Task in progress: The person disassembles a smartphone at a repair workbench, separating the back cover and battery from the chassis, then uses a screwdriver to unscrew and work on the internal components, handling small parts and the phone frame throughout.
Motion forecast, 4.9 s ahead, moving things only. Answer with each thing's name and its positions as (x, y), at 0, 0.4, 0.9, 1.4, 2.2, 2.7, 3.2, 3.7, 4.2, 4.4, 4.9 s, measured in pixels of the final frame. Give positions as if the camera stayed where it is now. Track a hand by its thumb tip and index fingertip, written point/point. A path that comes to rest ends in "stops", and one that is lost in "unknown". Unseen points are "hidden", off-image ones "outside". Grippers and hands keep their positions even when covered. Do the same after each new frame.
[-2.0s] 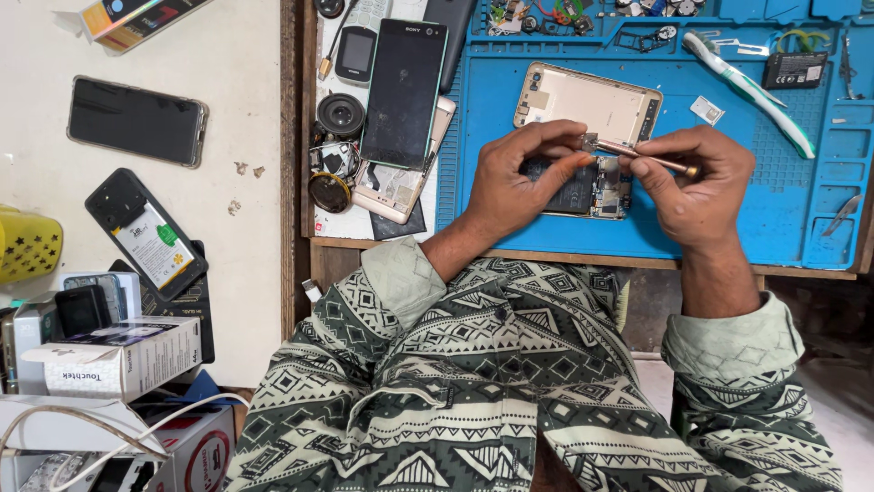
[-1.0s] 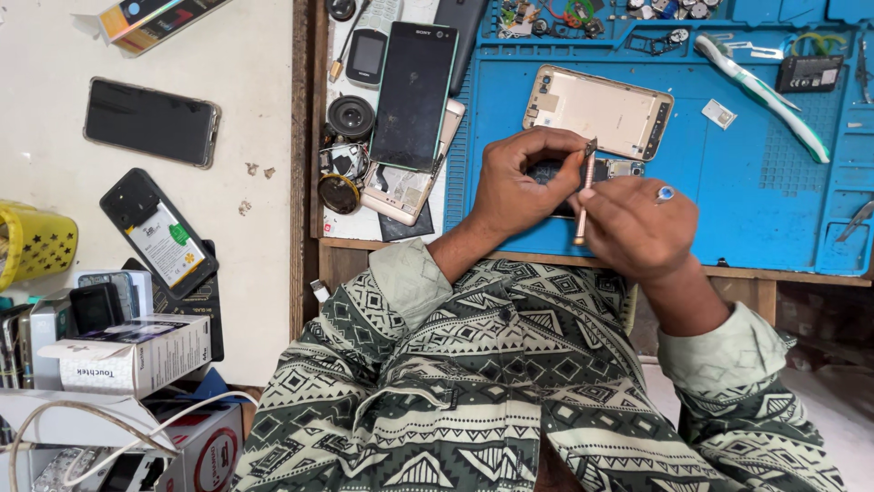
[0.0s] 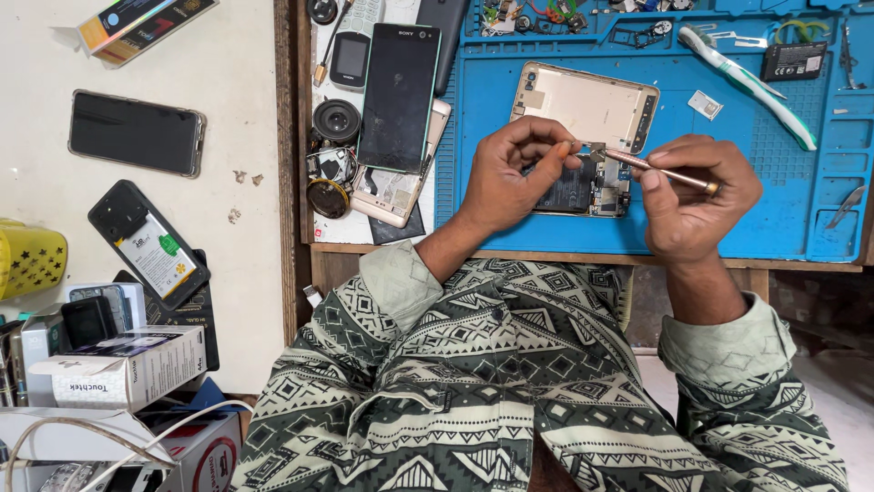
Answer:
rose-gold precision screwdriver: (658, 169) (652, 170) (656, 162) (610, 182) (618, 177) (649, 157) (658, 149) (650, 150) (643, 147) stops
small metal bracket: (597, 152) (589, 153) (601, 150) (563, 188) (566, 186) (590, 171) (600, 151) (598, 150) (590, 143) stops
left hand: (563, 151)/(568, 139) (570, 159)/(575, 144) (561, 141)/(567, 127) (537, 115)/(551, 110) (546, 123)/(555, 111) (556, 128)/(565, 113) (597, 175)/(601, 137) (591, 166)/(605, 133) (576, 149)/(591, 141) (576, 147)/(591, 134) (586, 159)/(593, 119)
right hand: (650, 164)/(665, 157) (644, 167)/(657, 161) (654, 159)/(663, 159) (604, 182)/(606, 178) (611, 175)/(615, 174) (650, 154)/(651, 156) (670, 145)/(667, 148) (661, 143)/(657, 153) (651, 145)/(647, 148) (658, 138)/(653, 144) (656, 134)/(650, 142)

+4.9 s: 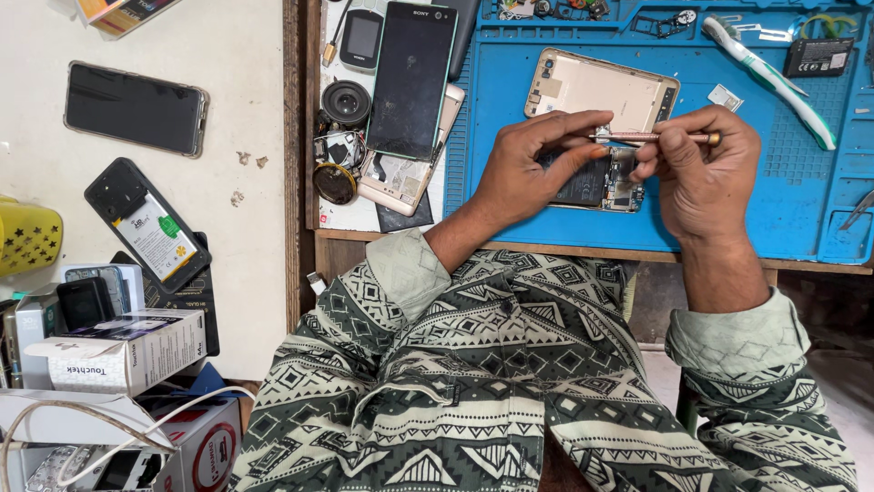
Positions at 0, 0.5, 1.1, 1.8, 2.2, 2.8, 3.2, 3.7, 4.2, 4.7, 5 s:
rose-gold precision screwdriver: (655, 137) (646, 141) (643, 145) (643, 156) (642, 158) (641, 154) (643, 154) (639, 155) (633, 157) (639, 149) (641, 148)
small metal bracket: (602, 134) (599, 135) (601, 137) (603, 147) (602, 149) (605, 145) (606, 144) (603, 147) (617, 151) (607, 142) (608, 142)
left hand: (597, 153)/(608, 113) (590, 151)/(601, 118) (595, 155)/(608, 119) (597, 163)/(613, 129) (596, 167)/(617, 129) (599, 171)/(618, 120) (600, 166)/(603, 129) (598, 166)/(602, 136) (602, 169)/(608, 143) (595, 160)/(601, 132) (598, 161)/(604, 132)
right hand: (670, 130)/(662, 138) (640, 143)/(649, 140) (647, 140)/(645, 139) (642, 150)/(643, 148) (639, 153)/(640, 148) (645, 149)/(645, 147) (649, 144)/(647, 145) (641, 150)/(642, 149) (634, 151)/(638, 149) (642, 148)/(651, 143) (645, 146)/(654, 141)

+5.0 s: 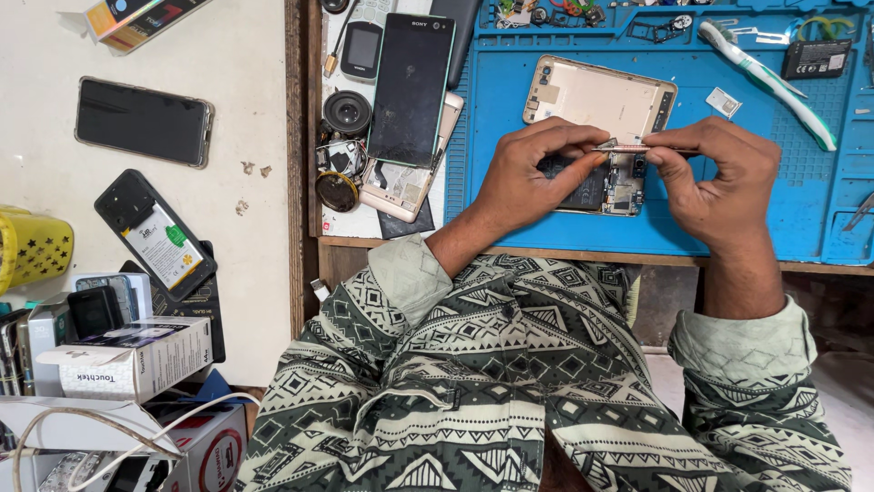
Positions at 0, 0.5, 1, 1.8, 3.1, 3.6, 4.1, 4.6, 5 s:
rose-gold precision screwdriver: (642, 149) (642, 147) (636, 152) (620, 157) (635, 156) stops
small metal bracket: (608, 145) (606, 143) (599, 133) (595, 132) (600, 138) (601, 140) (600, 142) (606, 145) (609, 145)
left hand: (598, 164)/(603, 135) (598, 163)/(606, 133) (594, 154)/(593, 123) (592, 156)/(596, 119) (593, 160)/(600, 121) (591, 156)/(599, 124) (591, 161)/(601, 129) stops
right hand: (645, 147)/(655, 142) (643, 144)/(652, 141) (627, 150)/(636, 143) (612, 158)/(625, 151) (631, 148)/(631, 146) (628, 149)/(632, 147) (618, 164)/(631, 151) (619, 160)/(632, 149) (621, 160)/(639, 147)

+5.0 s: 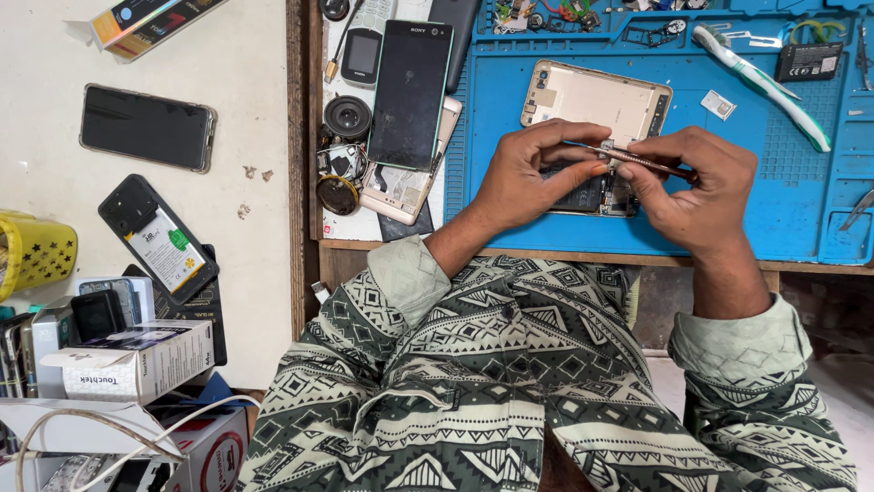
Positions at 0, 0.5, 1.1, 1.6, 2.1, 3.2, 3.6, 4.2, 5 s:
rose-gold precision screwdriver: (636, 160) (650, 162) (650, 180) (638, 197) (627, 196) (659, 174) (650, 178) (657, 176) (703, 169)
small metal bracket: (608, 149) (616, 151) (604, 162) (591, 185) (583, 184) (606, 161) (598, 165) (604, 170) (657, 185)
left hand: (595, 170)/(603, 132) (595, 167)/(607, 131) (537, 108)/(536, 74) (559, 120)/(561, 88) (533, 102)/(534, 73) (595, 170)/(599, 155) (588, 173)/(588, 160) (590, 177)/(588, 168) (586, 237)/(603, 197)
right hand: (619, 163)/(637, 151) (636, 164)/(653, 157) (621, 177)/(631, 169) (611, 193)/(616, 185) (608, 194)/(617, 189) (644, 173)/(657, 170) (633, 179)/(645, 175) (638, 173)/(660, 167) (676, 170)/(759, 155)

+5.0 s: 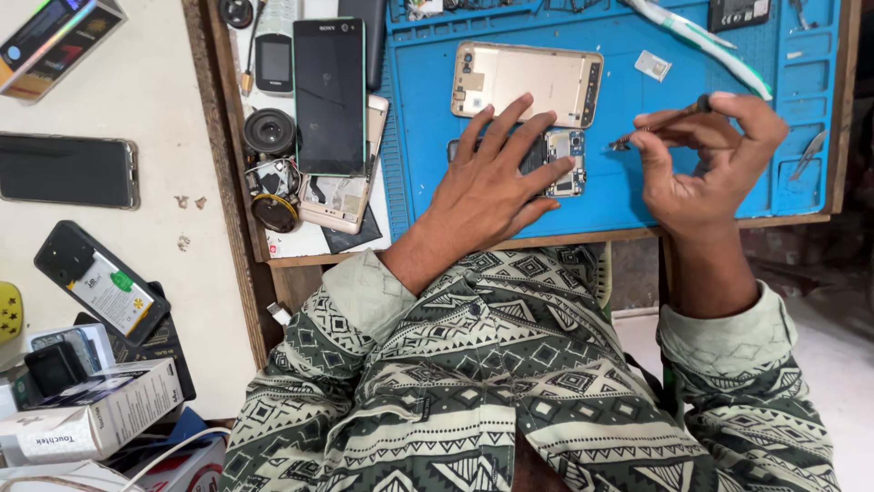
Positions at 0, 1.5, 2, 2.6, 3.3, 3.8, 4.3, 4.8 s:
rose-gold precision screwdriver: (664, 122) (677, 120) (677, 120) (680, 115) (665, 122) (668, 123) (619, 160) (617, 157)
small metal bracket: (619, 145) (629, 149) (629, 150) (632, 147) (620, 153) (624, 152) (582, 180) (582, 180)
left hand: (557, 208)/(568, 164) (532, 215)/(534, 164) (525, 197)/(505, 143) (537, 206)/(528, 151) (552, 200)/(551, 133) (561, 199)/(557, 125) (568, 208)/(566, 134) (573, 199)/(568, 130)
right hand: (637, 126)/(718, 99) (652, 128)/(725, 106) (653, 128)/(723, 104) (649, 133)/(729, 96) (640, 139)/(714, 105) (645, 136)/(720, 105) (600, 171)/(664, 143) (601, 165)/(657, 139)

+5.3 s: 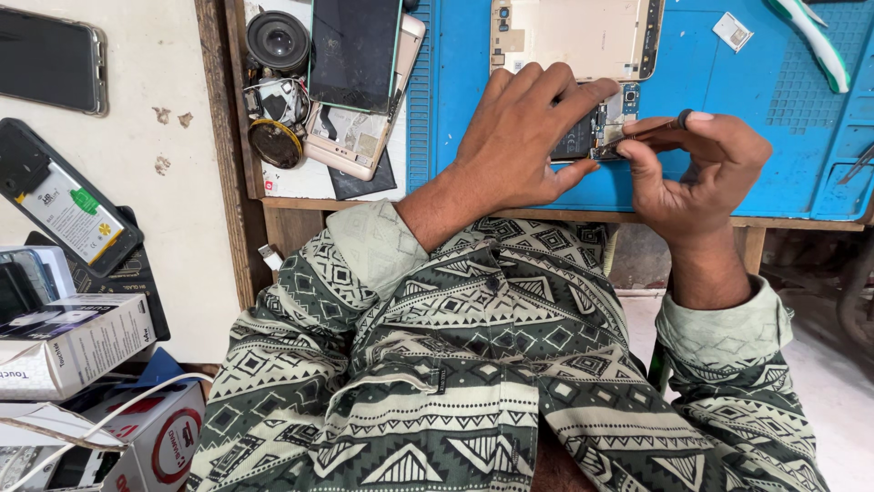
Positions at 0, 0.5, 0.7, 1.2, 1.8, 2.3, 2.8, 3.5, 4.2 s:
rose-gold precision screwdriver: (646, 134) (627, 141) (632, 139) (628, 141) (619, 137) (615, 137) (627, 138) stops
left hand: (592, 169)/(608, 84) (589, 166)/(603, 88) (589, 168)/(607, 93) (593, 164)/(612, 93) (586, 166)/(601, 97) (589, 167)/(606, 94) (588, 168)/(605, 95) (575, 167)/(604, 94) (570, 166)/(601, 94)
right hand: (624, 142)/(696, 119) (601, 151)/(667, 129) (594, 161)/(669, 129) (593, 157)/(652, 130) (585, 154)/(645, 125) (591, 154)/(646, 129) (591, 152)/(655, 126) (595, 149)/(647, 125) (593, 146)/(663, 127)

